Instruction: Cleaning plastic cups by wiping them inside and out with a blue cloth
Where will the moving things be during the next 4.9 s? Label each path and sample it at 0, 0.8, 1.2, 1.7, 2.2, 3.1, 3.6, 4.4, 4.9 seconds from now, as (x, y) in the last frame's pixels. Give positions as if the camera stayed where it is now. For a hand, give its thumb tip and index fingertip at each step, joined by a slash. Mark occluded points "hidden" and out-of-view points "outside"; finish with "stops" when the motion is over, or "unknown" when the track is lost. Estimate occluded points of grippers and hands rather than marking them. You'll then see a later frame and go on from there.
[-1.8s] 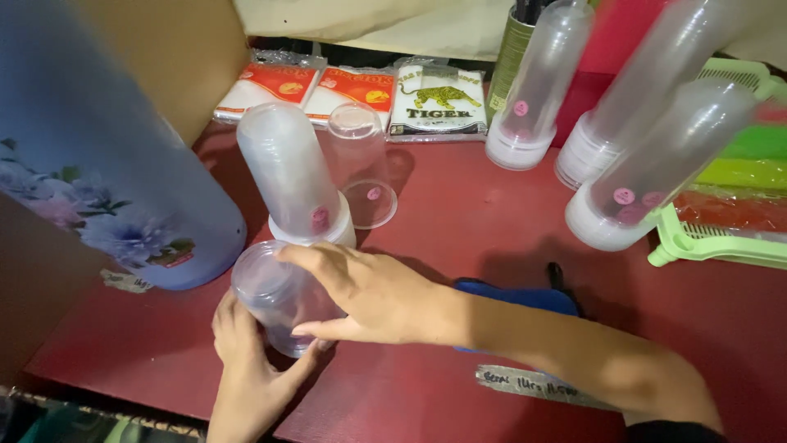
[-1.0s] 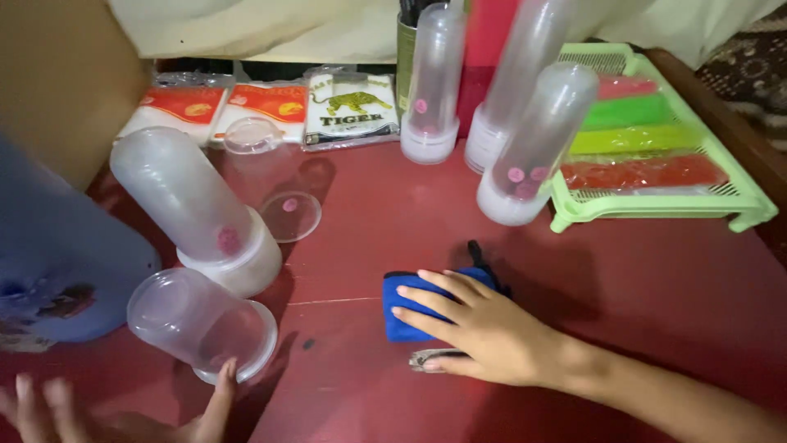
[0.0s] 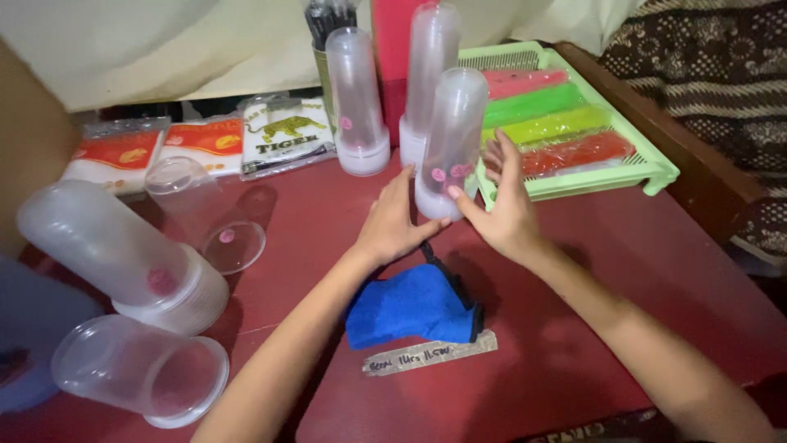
clear plastic cup with pink sticker: (454, 133) (448, 142) (447, 143) (447, 144) (451, 144) (446, 67) (420, 110) (274, 118) (328, 254)
left hand: (447, 227)/(414, 167) (446, 219)/(409, 163) (446, 221)/(409, 160) (445, 221)/(409, 160) (446, 225)/(409, 154) (451, 218)/(417, 175) (441, 192)/(424, 151) (239, 99)/(268, 77) (287, 220)/(324, 223)
right hand: (455, 192)/(501, 133) (431, 169)/(467, 127) (430, 162)/(460, 133) (427, 163)/(457, 135) (429, 163)/(463, 135) (504, 37)/outside (461, 100)/(409, 81) (357, 256)/(356, 207) (429, 318)/(388, 300)

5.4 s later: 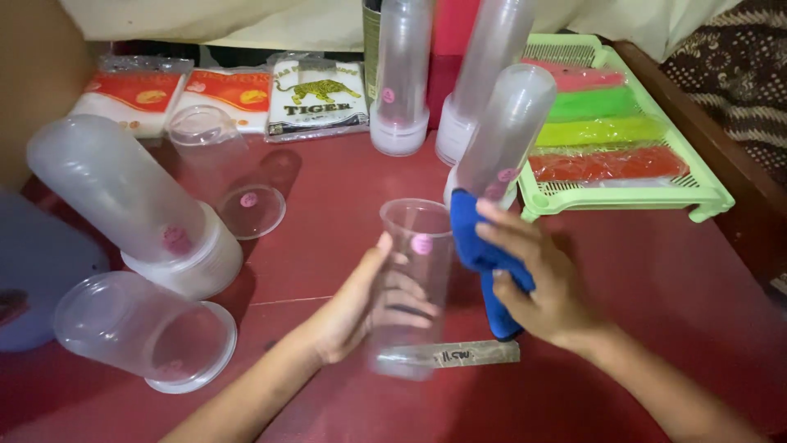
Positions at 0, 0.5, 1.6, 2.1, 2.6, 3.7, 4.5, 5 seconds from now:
blue cloth: (492, 258) (462, 296) (447, 346) (433, 361) (469, 281) (444, 323) (467, 294) (427, 382)
clear plastic cup with pink sticker: (409, 289) (405, 304) (405, 322) (397, 316) (406, 315) (396, 311) (401, 325) (396, 322)
left hand: (383, 237)/(411, 261) (380, 241)/(410, 268) (390, 253)/(432, 266) (394, 256)/(414, 255) (386, 247)/(428, 261) (381, 236)/(416, 279) (396, 262)/(413, 247) (376, 250)/(426, 269)
right hand: (493, 269)/(477, 225) (454, 314)/(438, 274) (455, 402)/(422, 355) (421, 382)/(403, 374) (465, 315)/(449, 276) (442, 366)/(418, 333) (467, 328)/(448, 288) (426, 405)/(396, 412)

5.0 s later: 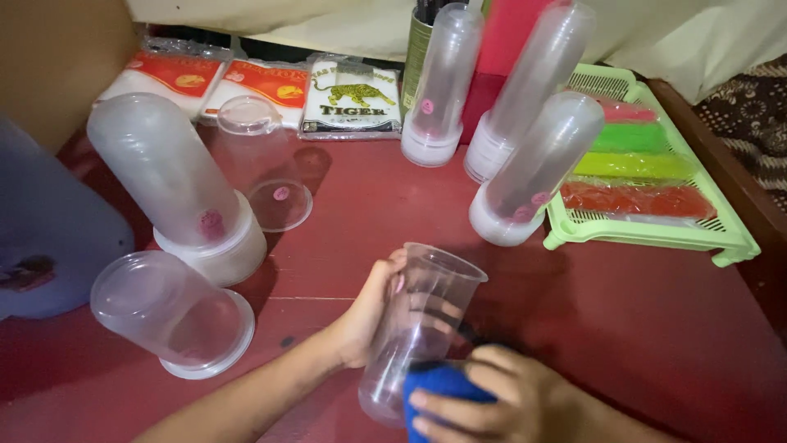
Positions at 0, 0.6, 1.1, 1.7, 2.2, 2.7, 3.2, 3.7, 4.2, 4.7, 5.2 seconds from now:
blue cloth: (445, 396) (458, 380) (460, 390) (452, 403) (473, 372) (465, 364) (462, 373) (459, 381) (448, 404) (469, 361) (479, 320)
left hand: (407, 257)/(452, 282) (415, 249)/(422, 263) (414, 251)/(419, 250) (412, 247)/(451, 275) (435, 282)/(447, 271) (419, 257)/(426, 260) (424, 258)/(435, 266) (432, 267)/(436, 269) (418, 255)/(442, 262) (423, 256)/(434, 262) (416, 252)/(425, 252)
right hand: (447, 420)/(417, 424) (452, 405)/(431, 392) (456, 411)/(434, 396) (451, 429)/(428, 416) (463, 390)/(446, 374) (455, 399)/(442, 364) (466, 394)/(439, 376) (471, 407)/(432, 381) (449, 432)/(418, 430) (459, 393)/(442, 363) (478, 355)/(455, 317)

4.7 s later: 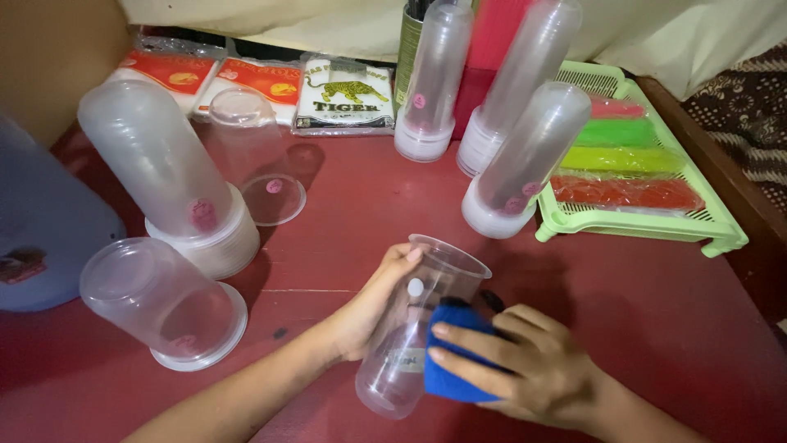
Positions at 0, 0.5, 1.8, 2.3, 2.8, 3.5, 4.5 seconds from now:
blue cloth: (462, 352) (471, 310) (467, 275) (468, 275) (458, 269) stops
clear plastic cup with pink sticker: (418, 325) (420, 315) (425, 288) stops
left hand: (416, 249)/(427, 256) (409, 245)/(418, 246) (395, 206)/(443, 232) (401, 224)/(410, 221) (389, 218)/(400, 216) (392, 218)/(404, 216) (400, 223)/(415, 219)
right hand: (452, 384)/(434, 354) (471, 345)/(447, 308) (448, 308)/(437, 272) (452, 306)/(443, 275) (443, 307)/(427, 262) (458, 297)/(421, 263) (458, 297)/(429, 271)

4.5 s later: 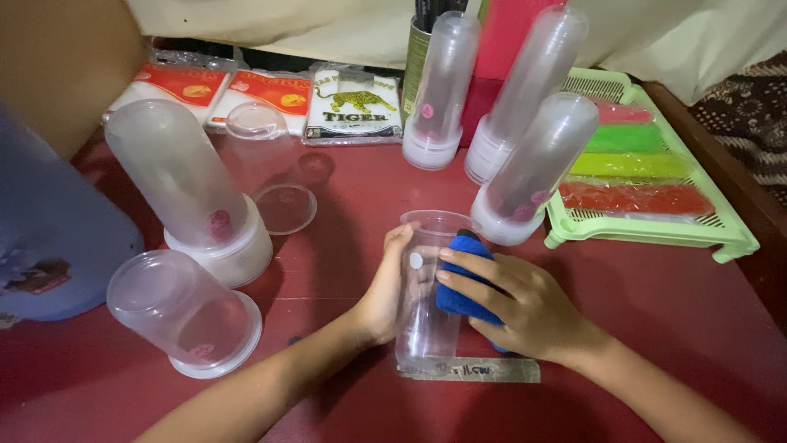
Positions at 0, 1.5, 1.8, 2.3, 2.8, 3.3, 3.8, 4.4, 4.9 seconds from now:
blue cloth: (469, 278) (461, 339) (455, 352) (466, 282) (465, 245) (444, 281) (449, 253) (456, 285) (456, 268)
clear plastic cup with pink sticker: (432, 292) (427, 288) (425, 281) (430, 280) (432, 271) (421, 256) stops
left hand: (407, 231)/(422, 226) (398, 221)/(440, 239) (405, 216)/(444, 254) (415, 213)/(452, 229) (423, 206)/(458, 225) (404, 202)/(443, 230) (418, 200)/(435, 208) (409, 200)/(457, 229) (411, 195)/(434, 207)
right hand: (465, 304)/(437, 278) (472, 377)/(433, 346) (449, 418)/(424, 357) (455, 323)/(437, 284) (446, 273)/(433, 237) (435, 317)/(414, 285) (439, 282)/(413, 250) (436, 320)/(407, 286) (438, 299)/(413, 267)

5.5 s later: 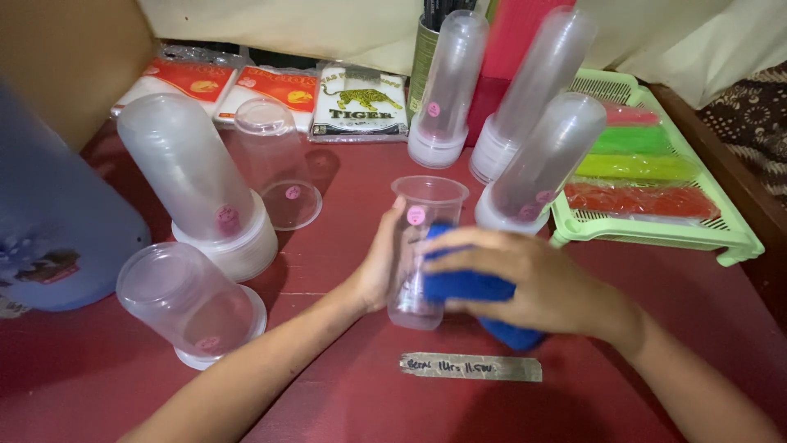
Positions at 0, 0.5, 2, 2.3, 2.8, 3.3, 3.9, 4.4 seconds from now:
blue cloth: (473, 277) (463, 276) (497, 289) (499, 303) stops
clear plastic cup with pink sticker: (423, 252) (420, 251) (399, 226) (412, 222) (449, 207) (424, 222) (421, 223) (415, 224)
tall stack of wide plastic cups: (197, 187) (197, 187) (197, 187) (197, 187) (197, 187) (206, 189) (258, 190) (257, 192)
short stack of clear plastic cups: (191, 304) (191, 304) (191, 304) (191, 304) (191, 304) (191, 304) (249, 311) (246, 311)
left hand: (399, 196)/(456, 220) (395, 196)/(445, 233) (350, 185)/(403, 191) (369, 179)/(384, 175) (426, 224)/(383, 145) (189, 154)/(172, 123) (265, 158)/(236, 118) (169, 110)/(270, 128)
right hand: (448, 310)/(419, 273) (442, 304)/(417, 279) (481, 325)/(448, 279) (485, 226)/(438, 225) (464, 274)/(443, 231) (453, 272)/(429, 238) (450, 269)/(425, 242) (447, 266)/(422, 245)

